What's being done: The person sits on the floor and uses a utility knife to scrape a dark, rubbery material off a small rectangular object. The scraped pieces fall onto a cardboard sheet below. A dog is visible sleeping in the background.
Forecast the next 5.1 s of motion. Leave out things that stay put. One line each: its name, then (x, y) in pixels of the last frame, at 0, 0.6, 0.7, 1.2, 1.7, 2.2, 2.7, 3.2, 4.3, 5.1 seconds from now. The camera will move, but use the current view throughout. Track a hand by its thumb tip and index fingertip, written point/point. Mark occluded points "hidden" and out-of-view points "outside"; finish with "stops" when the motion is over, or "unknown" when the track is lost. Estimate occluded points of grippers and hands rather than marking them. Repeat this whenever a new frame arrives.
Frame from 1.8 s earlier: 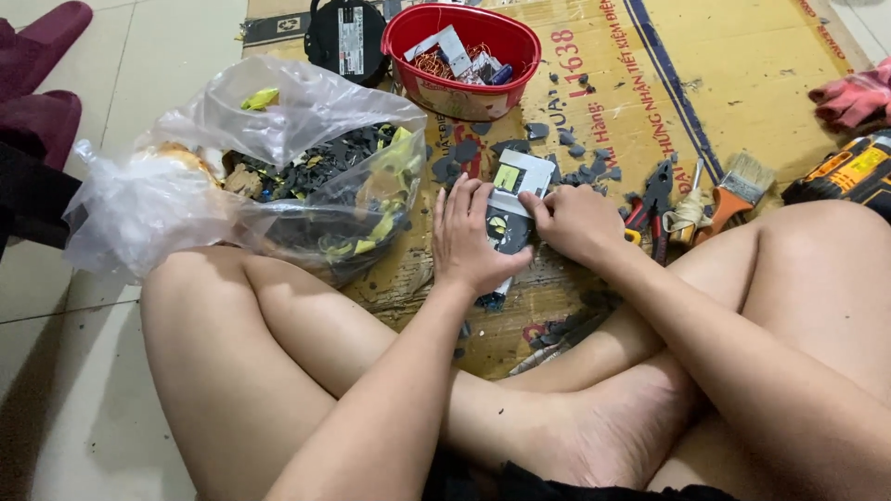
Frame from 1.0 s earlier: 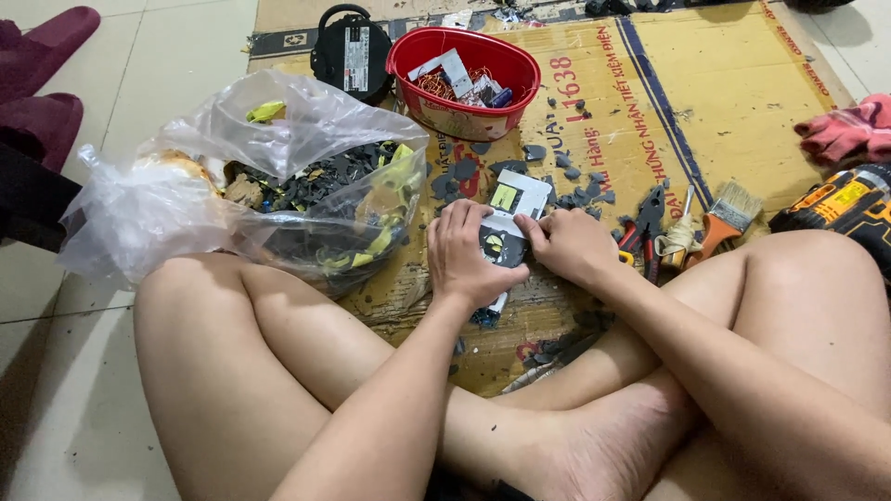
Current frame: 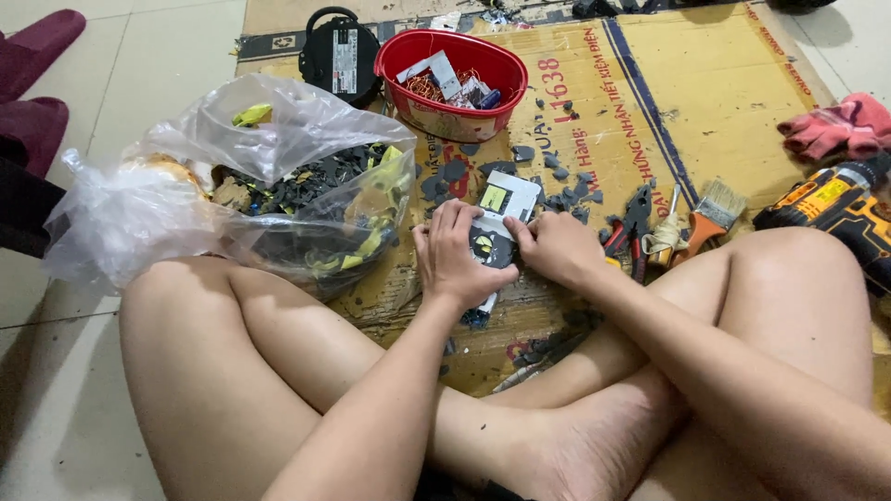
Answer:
left hand: (512, 265)/(484, 218) (510, 271)/(489, 217) (509, 272)/(489, 218) (511, 269)/(486, 180) (518, 275)/(469, 197) (512, 272)/(467, 219) (508, 273)/(462, 227) (513, 270)/(464, 229) (514, 262)/(469, 234) (507, 265)/(450, 187)
right hand: (515, 215)/(537, 263) (502, 235)/(528, 269) (501, 233)/(526, 270) (501, 227)/(531, 262) (518, 206)/(547, 254) (507, 215)/(538, 246) (500, 220)/(533, 244) (500, 224)/(535, 246) (503, 227)/(535, 257) (472, 233)/(509, 243)

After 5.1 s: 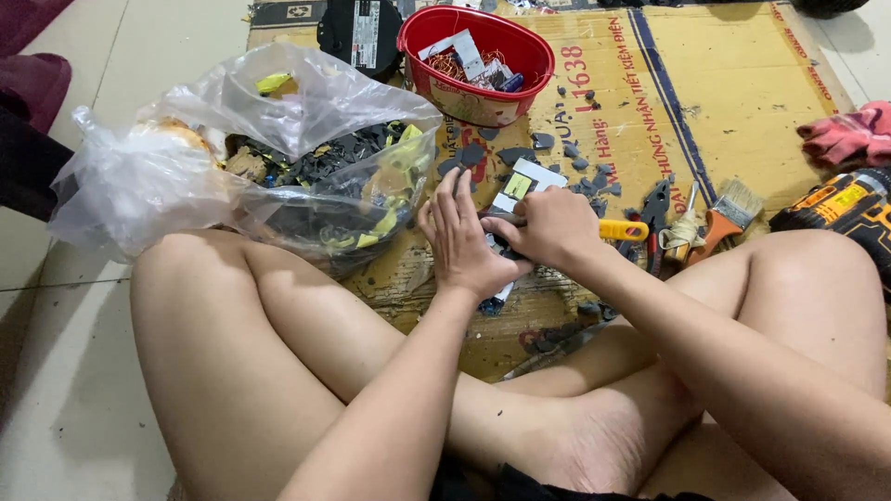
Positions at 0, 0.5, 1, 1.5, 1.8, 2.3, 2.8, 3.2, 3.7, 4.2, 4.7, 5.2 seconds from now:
yellow-handled utility knife: (535, 220) (569, 188) (558, 218) (545, 219) (547, 225) (568, 213) (563, 212) (562, 213) (565, 210) (565, 213) (566, 219) (570, 227)
left hand: (525, 256)/(473, 172) (533, 257)/(471, 165) (529, 261)/(488, 181) (517, 267)/(490, 202) (523, 266)/(498, 200) (520, 267)/(502, 203) (519, 268)/(504, 215) (520, 269)/(502, 219) (521, 271)/(505, 211) (520, 271)/(510, 220) (522, 268)/(511, 224) (522, 269)/(510, 229)
right hand: (491, 221)/(527, 234) (538, 186)/(561, 207) (556, 203)/(573, 246) (526, 203)/(561, 244) (529, 215)/(561, 255) (557, 200)/(596, 235) (545, 208)/(593, 227) (542, 207)/(589, 231) (545, 203)/(589, 225) (547, 212)/(591, 225) (549, 218)/(594, 231) (550, 227)/(595, 242)

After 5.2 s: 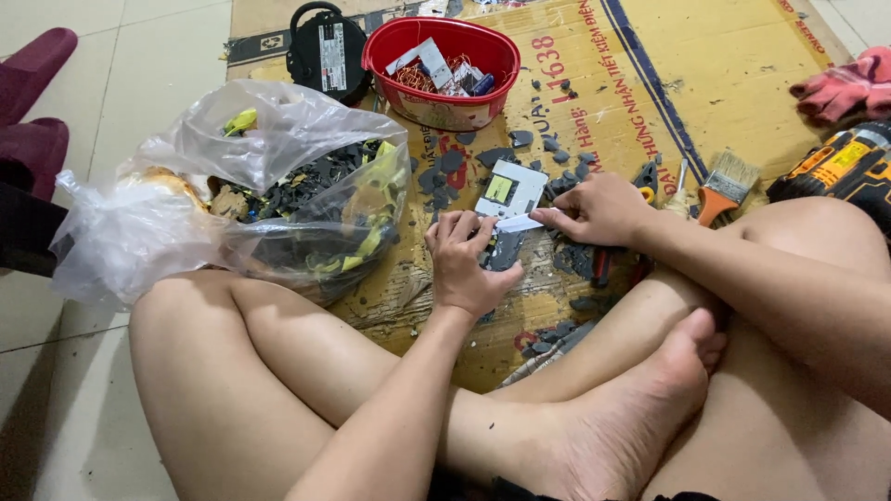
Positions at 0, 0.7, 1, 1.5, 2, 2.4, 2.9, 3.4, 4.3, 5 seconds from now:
yellow-handled utility knife: (560, 214) (560, 222) (543, 223) (541, 215) (643, 192) (554, 204) (555, 216) (554, 219) (555, 226) (544, 229)
left hand: (515, 263)/(499, 224) (515, 260)/(500, 218) (516, 263)/(491, 197) (516, 265)/(476, 189) (519, 263)/(471, 187) (516, 262)/(475, 192) (514, 263)/(488, 228) (515, 262)/(488, 229) (516, 257)/(488, 236) (515, 257)/(483, 223)
right hand: (538, 217)/(588, 227) (527, 222)/(576, 241) (504, 225)/(542, 245) (510, 220)/(565, 236) (617, 186)/(620, 173) (544, 194)/(576, 225) (535, 206)/(581, 236) (536, 212)/(585, 239) (534, 216)/(587, 244) (506, 229)/(560, 253)

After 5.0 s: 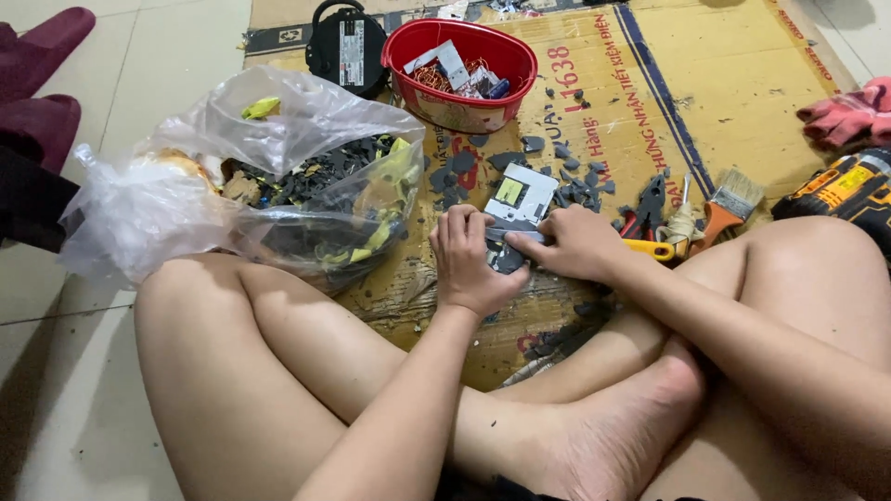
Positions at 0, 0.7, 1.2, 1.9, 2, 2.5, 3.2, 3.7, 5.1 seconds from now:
yellow-handled utility knife: (551, 238) (552, 235) (605, 197) (584, 200) (566, 212) (558, 210) (558, 198) (557, 207) (559, 217)
rectangular metal-cased module with dark rubbery coating: (507, 238) (507, 238) (509, 240) (503, 240) (503, 236) (524, 227) stops
left hand: (521, 264)/(492, 229) (523, 267)/(485, 216) (524, 271)/(490, 212) (512, 312)/(462, 276) (515, 297)/(465, 275) (553, 261)/(470, 202) (549, 252)/(493, 190) (541, 252)/(496, 200) (507, 213)/(504, 209)
right hand: (514, 236)/(565, 263) (521, 241)/(566, 256) (566, 202)/(599, 188) (572, 199)/(574, 213) (554, 207)/(566, 227) (547, 185)/(581, 228) (538, 184)/(575, 215) (535, 191)/(571, 229) (538, 203)/(572, 241)

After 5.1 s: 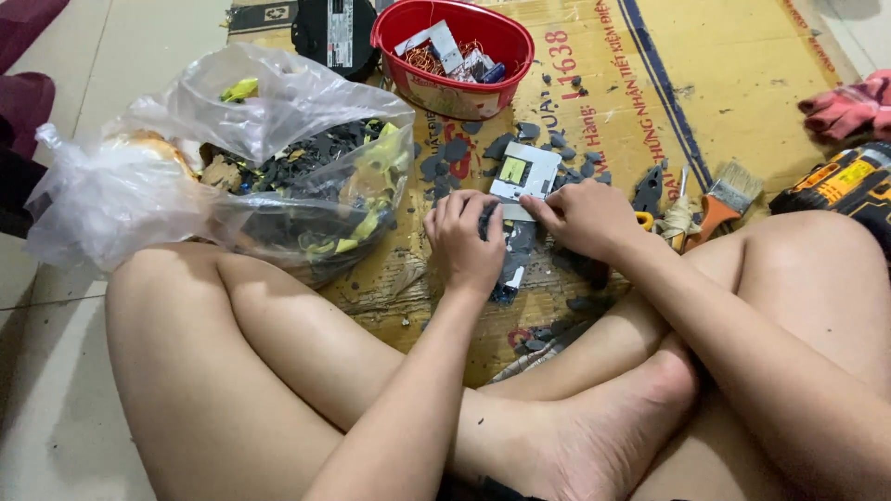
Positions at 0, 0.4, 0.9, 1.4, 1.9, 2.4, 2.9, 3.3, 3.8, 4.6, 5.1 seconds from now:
yellow-handled utility knife: (551, 213) (548, 213) (545, 213) (578, 183) (536, 207) (537, 216) (540, 221) (540, 226) (545, 224) (578, 198) (570, 229)
left hand: (499, 208)/(496, 203) (507, 205)/(502, 208) (446, 170)/(448, 184) (437, 206)/(445, 194) (475, 211)/(475, 199) (478, 213)/(477, 220) (475, 212)/(475, 230) (475, 210)/(472, 235) (487, 214)/(477, 221) (448, 237)/(446, 240) (493, 218)/(490, 212)
right hand: (530, 198)/(565, 237) (529, 200)/(564, 235) (529, 199)/(561, 236) (560, 172)/(602, 212) (506, 196)/(559, 227) (507, 200)/(557, 236) (510, 208)/(558, 240) (510, 216)/(556, 241) (514, 216)/(561, 249) (563, 174)/(595, 226) (541, 220)/(589, 250)

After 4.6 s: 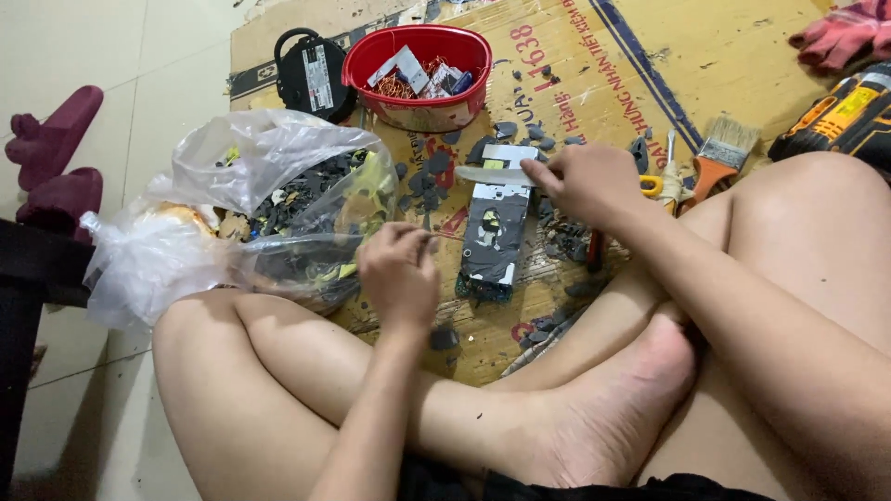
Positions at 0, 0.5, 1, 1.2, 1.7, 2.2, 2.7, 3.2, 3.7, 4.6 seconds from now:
yellow-handled utility knife: (546, 178) (546, 210) (533, 207) (532, 207) (536, 211) (539, 220) (554, 169) (553, 166) (556, 182) (542, 190)
rectangular metal-cased module with dark rubbery coating: (497, 223) (498, 214) (493, 213) (491, 212) (492, 211) (494, 218) (497, 216) (518, 193) (518, 185) (510, 192)
left hand: (432, 240)/(430, 243) (468, 213)/(469, 208) (471, 198)/(470, 220) (471, 197)/(467, 220) (469, 194)/(469, 218) (475, 197)/(471, 223) (474, 214)/(424, 210) (547, 263)/(486, 209) (568, 231)/(511, 157) (545, 229)/(519, 181)
right hand: (525, 159)/(569, 202) (517, 206)/(570, 226) (500, 199)/(555, 221) (502, 201)/(556, 222) (514, 209)/(554, 227) (520, 218)/(549, 236) (548, 181)/(570, 203) (550, 159)/(556, 186) (545, 171)/(565, 196) (530, 184)/(554, 214)

